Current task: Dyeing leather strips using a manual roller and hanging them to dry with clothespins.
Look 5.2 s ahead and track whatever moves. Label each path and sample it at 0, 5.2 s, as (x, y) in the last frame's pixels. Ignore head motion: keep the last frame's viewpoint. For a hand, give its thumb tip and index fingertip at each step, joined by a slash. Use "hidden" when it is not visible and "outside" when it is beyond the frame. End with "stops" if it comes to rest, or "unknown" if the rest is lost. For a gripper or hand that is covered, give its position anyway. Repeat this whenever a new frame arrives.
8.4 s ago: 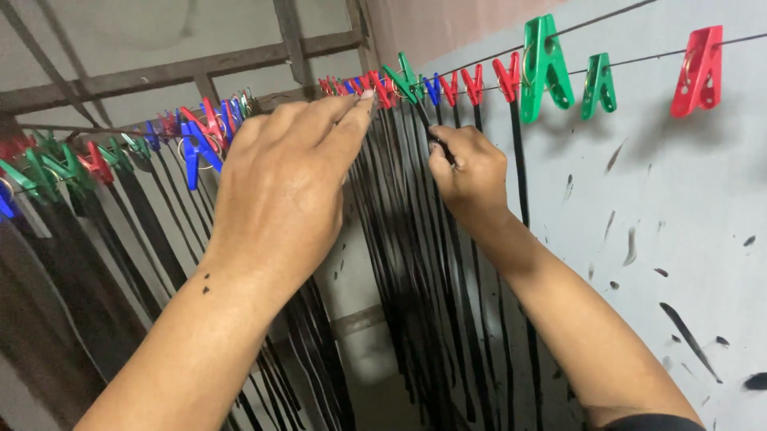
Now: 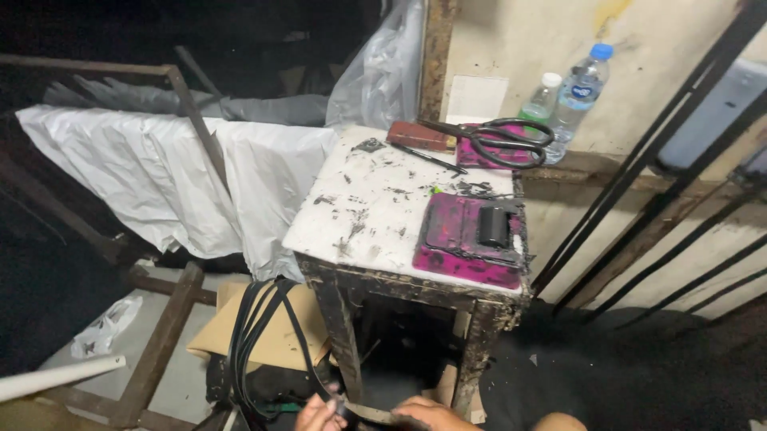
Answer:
black leather strip: (304, 350) (372, 405)
left hand: (332, 398)/(335, 388) outside

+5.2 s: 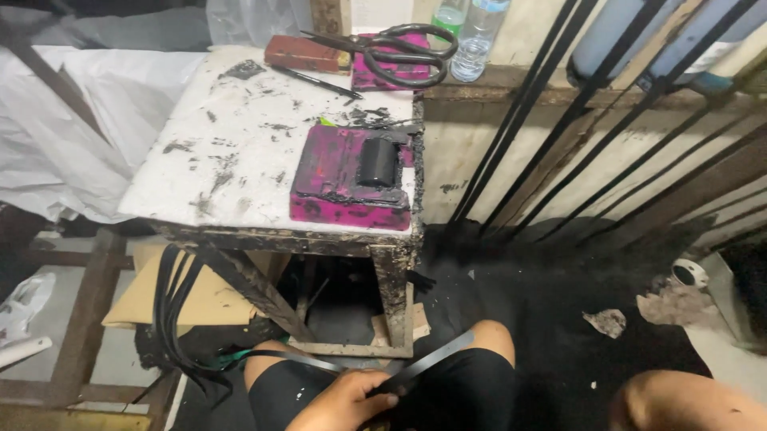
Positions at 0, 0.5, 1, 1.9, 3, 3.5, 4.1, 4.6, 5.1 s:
black leather strip: (300, 358) (302, 356) (284, 351) (324, 302) (228, 129) (214, 129) (139, 127) (37, 115) (109, 185)
left hand: (399, 393)/(390, 402) (399, 400)/(394, 401) (379, 391)/(386, 381) (255, 324)/(257, 305) (166, 146)/(152, 135) (132, 149)/(118, 141) (49, 148)/(22, 120) outside (77, 193)/(79, 162)

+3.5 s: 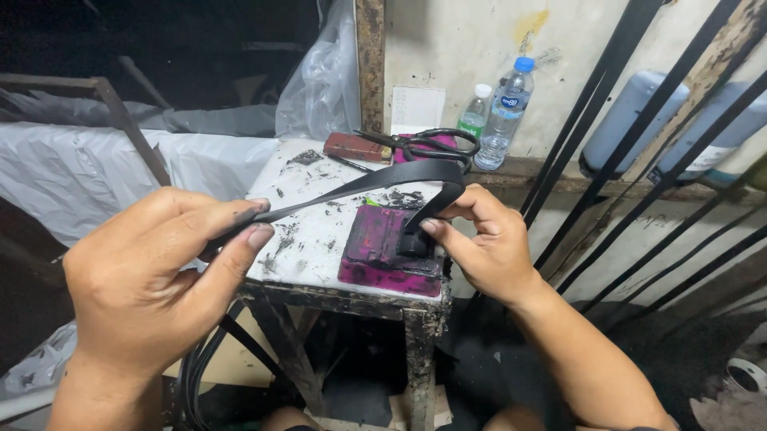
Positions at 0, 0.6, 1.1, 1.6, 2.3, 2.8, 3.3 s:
black leather strip: (306, 204) (255, 200) (186, 188) (209, 240) (222, 246) (232, 239) (242, 234)
left hand: (261, 216)/(254, 210) (205, 212)/(196, 194) (128, 198)/(128, 171) (179, 245)/(184, 221) (353, 229)/(362, 217) (377, 230)/(387, 218) (386, 232)/(394, 221)
right hand: (429, 222)/(435, 210) (426, 224)/(426, 208) (415, 224)/(401, 202) (407, 228)/(392, 219) (413, 229)/(402, 228) (441, 229)/(433, 228) (485, 231)/(482, 233)

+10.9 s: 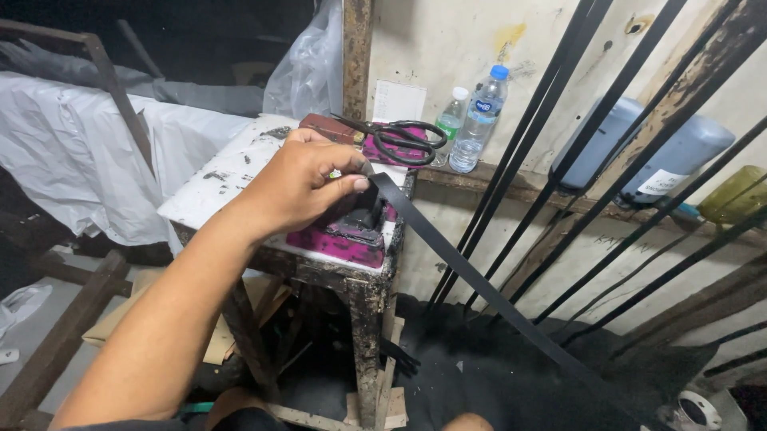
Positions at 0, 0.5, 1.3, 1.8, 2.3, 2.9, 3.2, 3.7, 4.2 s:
black leather strip: (491, 293) (485, 306) (545, 414) (599, 412) outside outside outside outside hidden
left hand: (364, 183)/(367, 180) (395, 204)/(394, 193) (543, 202)/(527, 195) outside/(742, 196) outside outside outside unknown

